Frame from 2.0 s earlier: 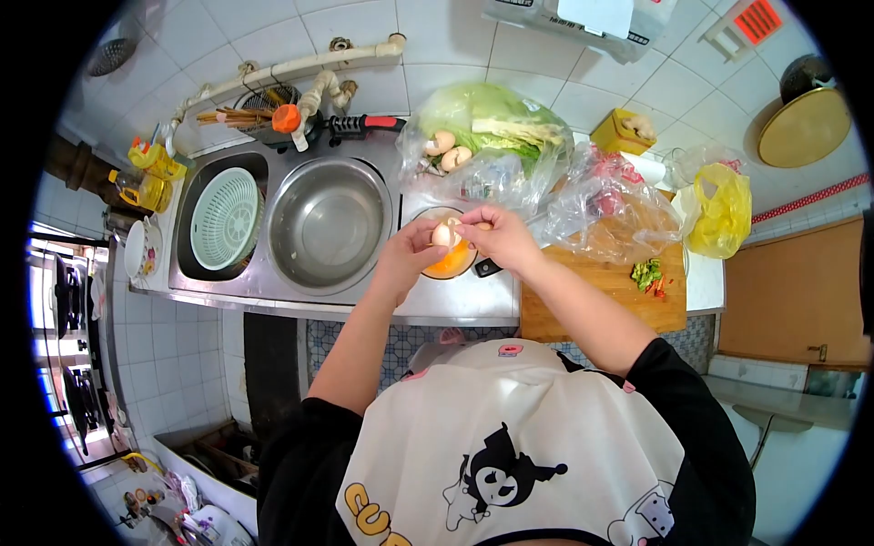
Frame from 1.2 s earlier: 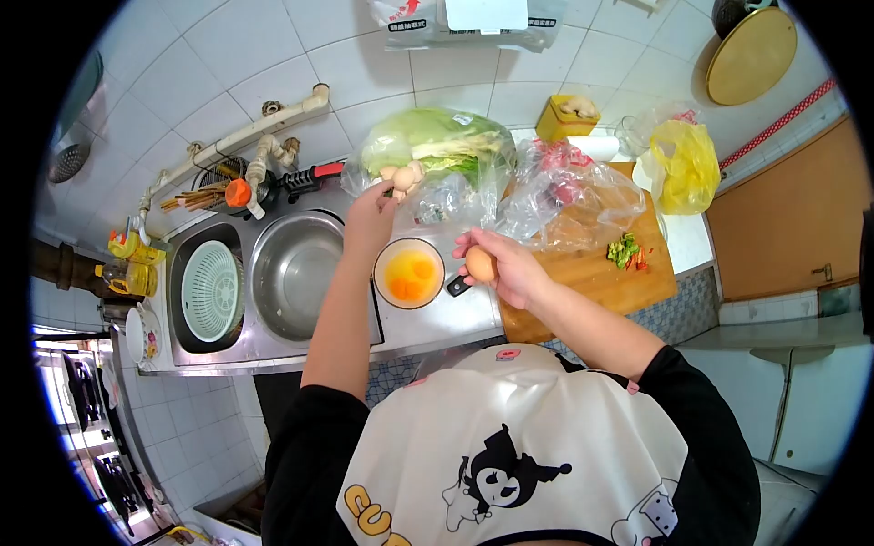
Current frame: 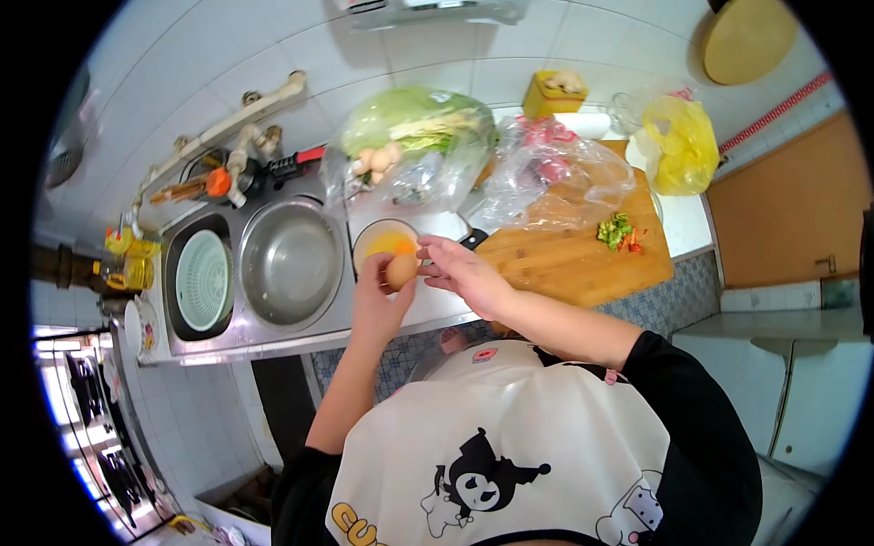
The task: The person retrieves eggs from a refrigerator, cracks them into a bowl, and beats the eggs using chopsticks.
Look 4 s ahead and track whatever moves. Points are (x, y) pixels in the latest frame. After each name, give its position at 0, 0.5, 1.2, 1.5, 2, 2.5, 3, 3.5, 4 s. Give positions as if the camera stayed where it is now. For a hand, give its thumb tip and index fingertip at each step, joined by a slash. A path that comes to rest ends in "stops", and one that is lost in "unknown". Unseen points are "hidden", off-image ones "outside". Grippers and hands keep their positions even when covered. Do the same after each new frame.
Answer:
brown egg: (402, 270) (342, 290) (341, 293) (373, 255) (381, 245) (375, 250) (383, 244) (393, 157) (431, 139)
left hand: (409, 281)/(392, 255) (350, 294)/(331, 275) (350, 300)/(336, 285) (362, 255)/(367, 243) (378, 254)/(375, 231) (362, 265)/(365, 232) (374, 267)/(369, 234) (394, 175)/(382, 142) (378, 199)/(384, 181)
right hand: (435, 245)/(418, 243) (471, 259)/(461, 254) (414, 282)/(404, 268) (381, 257)/(359, 238) (381, 253)/(367, 233) (399, 248)/(373, 237) (387, 243)/(377, 227) (411, 246)/(410, 225) (471, 251)/(460, 244)

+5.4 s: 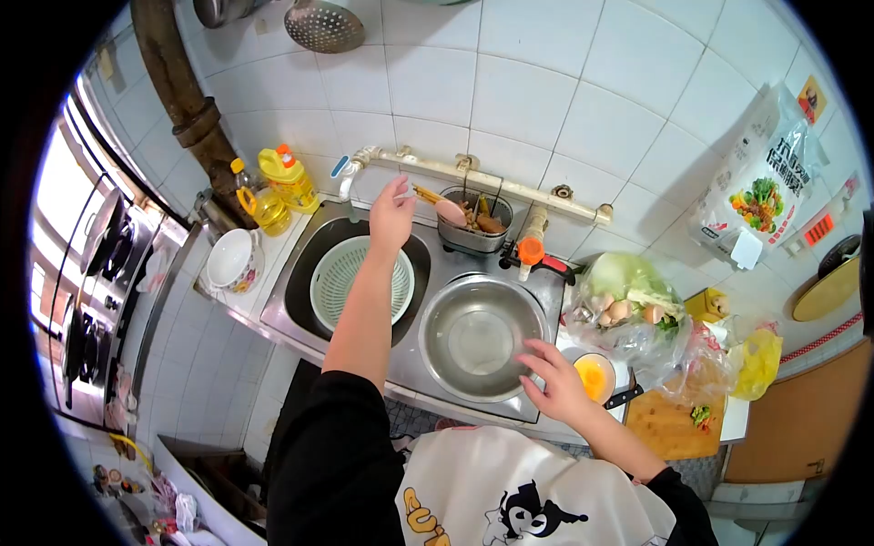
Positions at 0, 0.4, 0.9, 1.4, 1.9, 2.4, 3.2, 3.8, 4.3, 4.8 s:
dark-rimmed bowl: (591, 378) (591, 378) (591, 378) (591, 378) (591, 378) (591, 378) (591, 379) (611, 394) (604, 400) (600, 399)
pair of wooden chopsticks: hidden (439, 198) (442, 199) (389, 200) (524, 376) (559, 394) (566, 372) (570, 386) (556, 394) (552, 406)
left hand: (413, 199)/(403, 176) (420, 192)/(421, 182) (425, 190)/(425, 185) (346, 202)/(347, 194) (482, 375)/(499, 341) (547, 392)/(549, 389) (559, 361)/(559, 362) (561, 368)/(562, 373) (536, 374)/(541, 378) (538, 386)/(542, 388)
right hand: (525, 381)/(522, 358) (522, 369)/(519, 347) (518, 375)/(514, 354) (529, 354)/(526, 326) (527, 358)/(518, 367) (590, 410)/(576, 411) (593, 403)/(602, 379) (627, 421)/(630, 383) (619, 428)/(630, 387) (615, 429)/(626, 387)

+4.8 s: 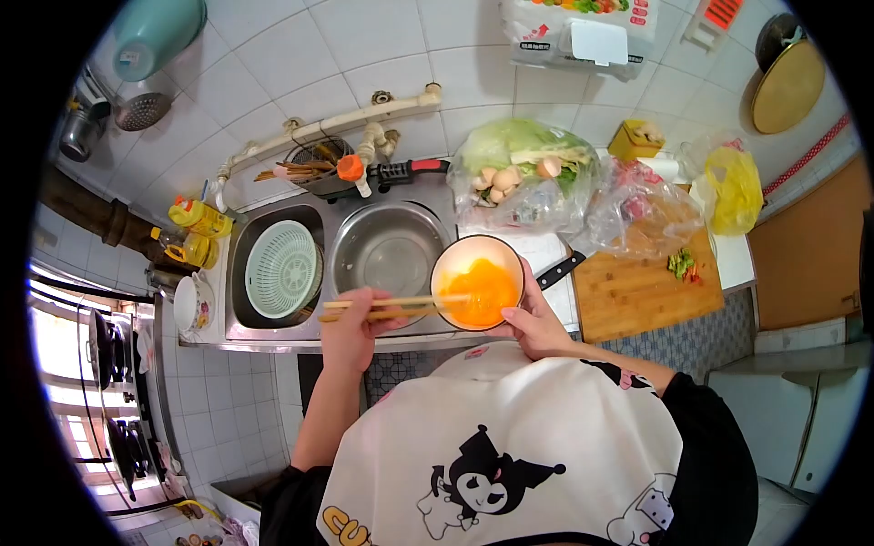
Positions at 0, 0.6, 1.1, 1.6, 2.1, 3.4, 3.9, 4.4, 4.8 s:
dark-rimmed bowl: (478, 283) (480, 284) (483, 290) (490, 294) (508, 291) (562, 324) (573, 429) (618, 515) outside
pair of wooden chopsticks: (396, 307) (393, 292) (398, 308) (404, 314) (413, 299) (488, 297) (539, 363) (620, 480) (638, 516)
left hand: (362, 291)/(378, 292) (358, 283)/(374, 284) (365, 294)/(377, 294) (380, 296)/(394, 304) (393, 290)/(409, 297) (482, 264)/(491, 281) (541, 337)/(539, 345) (644, 467)/(634, 470) (664, 508)/(651, 509)
right hand: (502, 312)/(513, 258) (506, 317)/(519, 260) (507, 323)/(520, 265) (512, 327)/(526, 270) (530, 324)/(548, 267) (567, 364)/(601, 323) (561, 465)/(604, 436) (596, 538)/(627, 521) outside

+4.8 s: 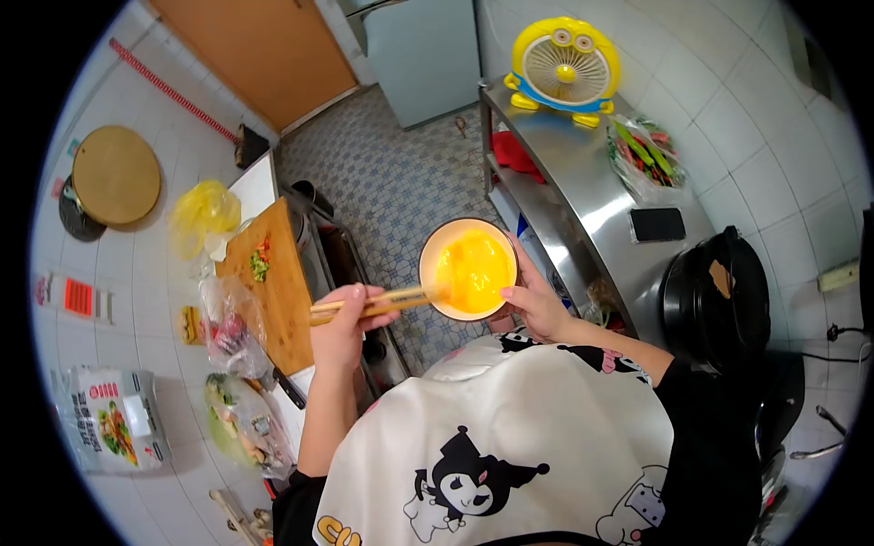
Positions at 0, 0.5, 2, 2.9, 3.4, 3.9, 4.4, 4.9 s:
dark-rimmed bowl: (467, 269) (465, 272) (399, 278) (405, 268) (399, 274) (393, 276) (399, 287) (405, 282)
pair of wooden chopsticks: (378, 303) (363, 288) (325, 329) (338, 326) (322, 322) (321, 332) (290, 297) (326, 319)
left hand: (349, 283)/(369, 287) (327, 278)/(351, 277) (288, 326)/(308, 320) (306, 320)/(328, 316) (301, 325)/(321, 321) (296, 325)/(314, 318) (265, 292)/(281, 299) (286, 307)/(312, 309)
right hand: (503, 290)/(501, 234) (498, 292)/(500, 238) (434, 285)/(424, 239) (441, 273)/(429, 225) (435, 278)/(421, 234) (429, 281)/(417, 237) (425, 254)/(397, 235) (429, 245)/(402, 234)

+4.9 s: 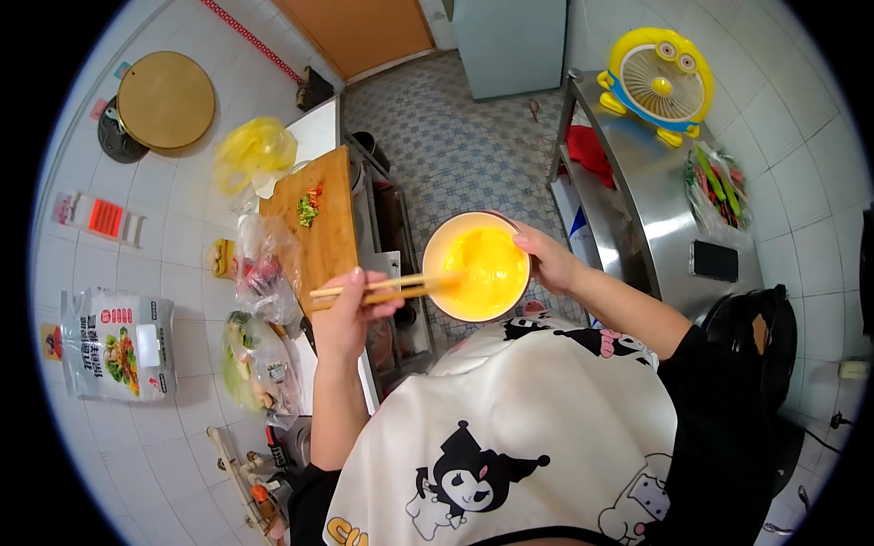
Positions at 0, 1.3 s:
dark-rimmed bowl: (477, 266) (372, 318)
pair of wooden chopsticks: (385, 289) (321, 383)
left hand: (344, 269)/(371, 275) (300, 384)/(317, 376)
right hand: (513, 234)/(481, 214) (398, 326)/(391, 277)

